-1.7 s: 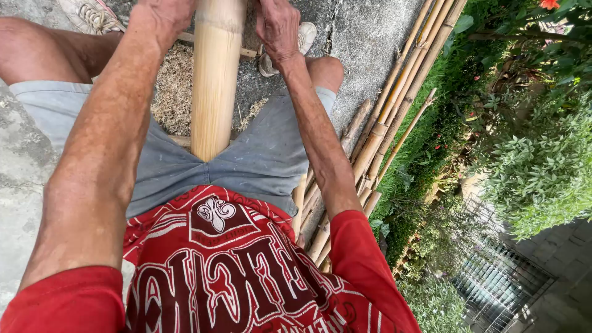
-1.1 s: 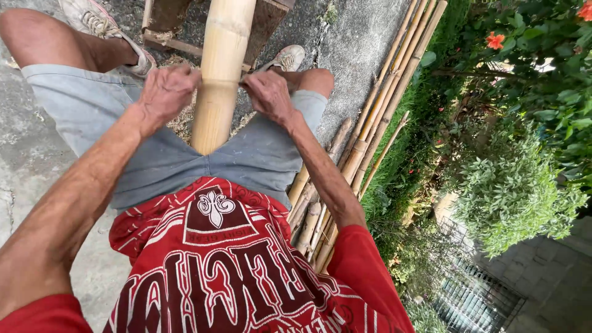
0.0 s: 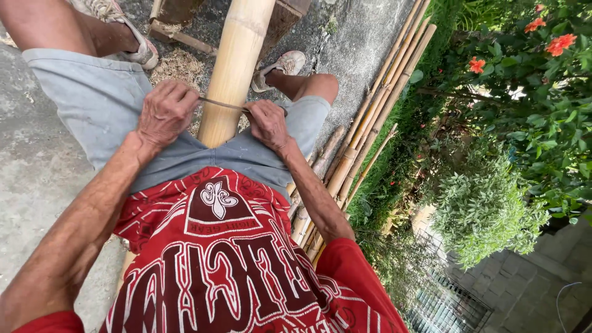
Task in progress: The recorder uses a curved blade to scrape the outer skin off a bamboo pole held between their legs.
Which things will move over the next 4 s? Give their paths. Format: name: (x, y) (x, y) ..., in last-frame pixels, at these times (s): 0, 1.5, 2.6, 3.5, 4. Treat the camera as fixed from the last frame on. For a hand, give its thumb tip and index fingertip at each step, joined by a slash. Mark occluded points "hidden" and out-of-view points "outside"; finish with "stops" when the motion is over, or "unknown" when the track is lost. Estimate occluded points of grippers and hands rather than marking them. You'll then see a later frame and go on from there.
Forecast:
thick pale bamboo pole: (237, 57) (234, 49) outside (231, 31) (231, 32)
curved dark blade with handle: (224, 105) (290, 76) outside outside outside
left hand: (194, 108)/(195, 100) (227, 102)/(220, 99) (247, 69)/(215, 58) (233, 109)/(201, 92) (232, 110)/(200, 93)
right hand: (249, 112)/(246, 107) (287, 98)/(282, 101) (248, 15)/outside outside outside

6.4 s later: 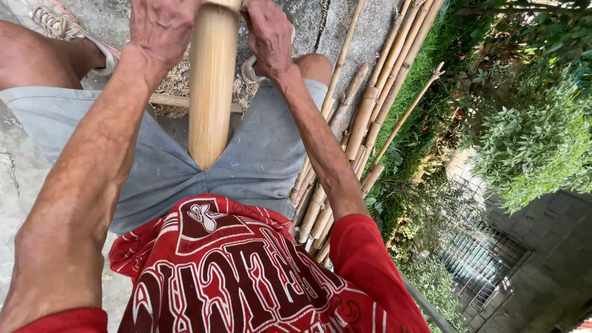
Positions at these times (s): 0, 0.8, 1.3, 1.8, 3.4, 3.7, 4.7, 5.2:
curved dark blade with handle: hidden outside (238, 8) (235, 25) hidden hidden (224, 70) (234, 47)
left hand: (179, 11)/(183, 11) outside unknown
right hand: (249, 14)/(248, 3) outside unknown

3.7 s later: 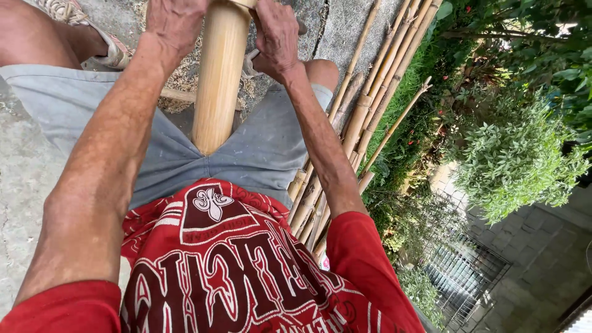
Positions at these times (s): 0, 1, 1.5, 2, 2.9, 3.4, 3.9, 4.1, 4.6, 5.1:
curved dark blade with handle: hidden (232, 49) (243, 28) (253, 8) (238, 1) (231, 29) (225, 55) (223, 97) hidden hidden
right hand: (257, 13)/(256, 10) (260, 50)/(258, 48) unknown

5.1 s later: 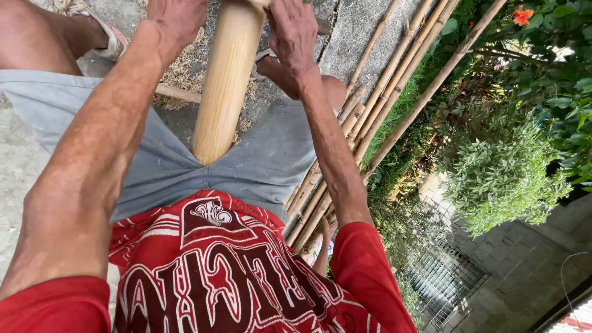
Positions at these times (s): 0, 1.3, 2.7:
thick pale bamboo pole: (228, 72) (228, 72) (248, 41)
left hand: (190, 8)/(199, 3) outside (219, 129)/(230, 116)

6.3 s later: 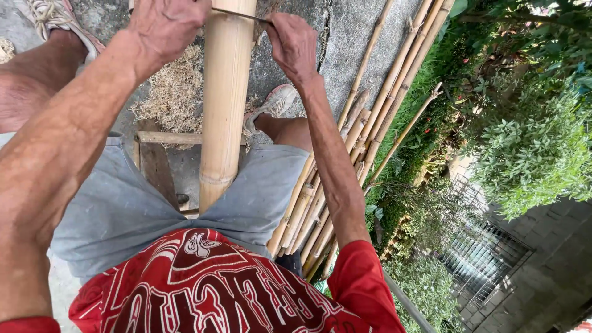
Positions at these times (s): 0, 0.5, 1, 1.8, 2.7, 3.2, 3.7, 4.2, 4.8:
curved dark blade with handle: (240, 15) hidden hidden (207, 147) (207, 102) (209, 124) (210, 82) (207, 123) (203, 76)
right hand: (269, 13)/(269, 13) outside (245, 18)/(243, 12) (235, 147)/(232, 142) (228, 106)/(224, 100) (228, 125)/(228, 122) (230, 86)/(228, 79) (228, 124)/(225, 121) (223, 84)/(223, 78)

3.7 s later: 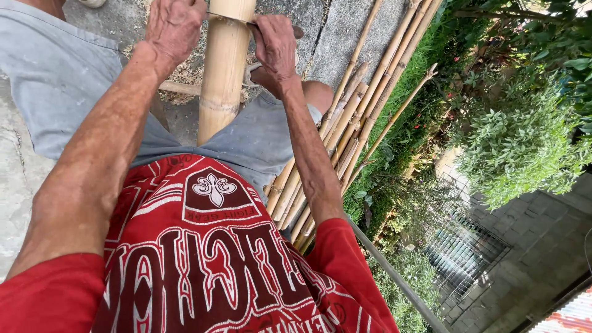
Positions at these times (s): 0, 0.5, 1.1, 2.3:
curved dark blade with handle: (231, 19) (222, 64) (224, 13) (233, 11)
left hand: (189, 16)/(197, 9) (182, 67)/(187, 61) (182, 14)/(186, 13) (190, 14)/(203, 4)
right hand: (251, 27)/(252, 18) (244, 69)/(243, 63) (246, 23)/(247, 15) (253, 17)/(254, 8)

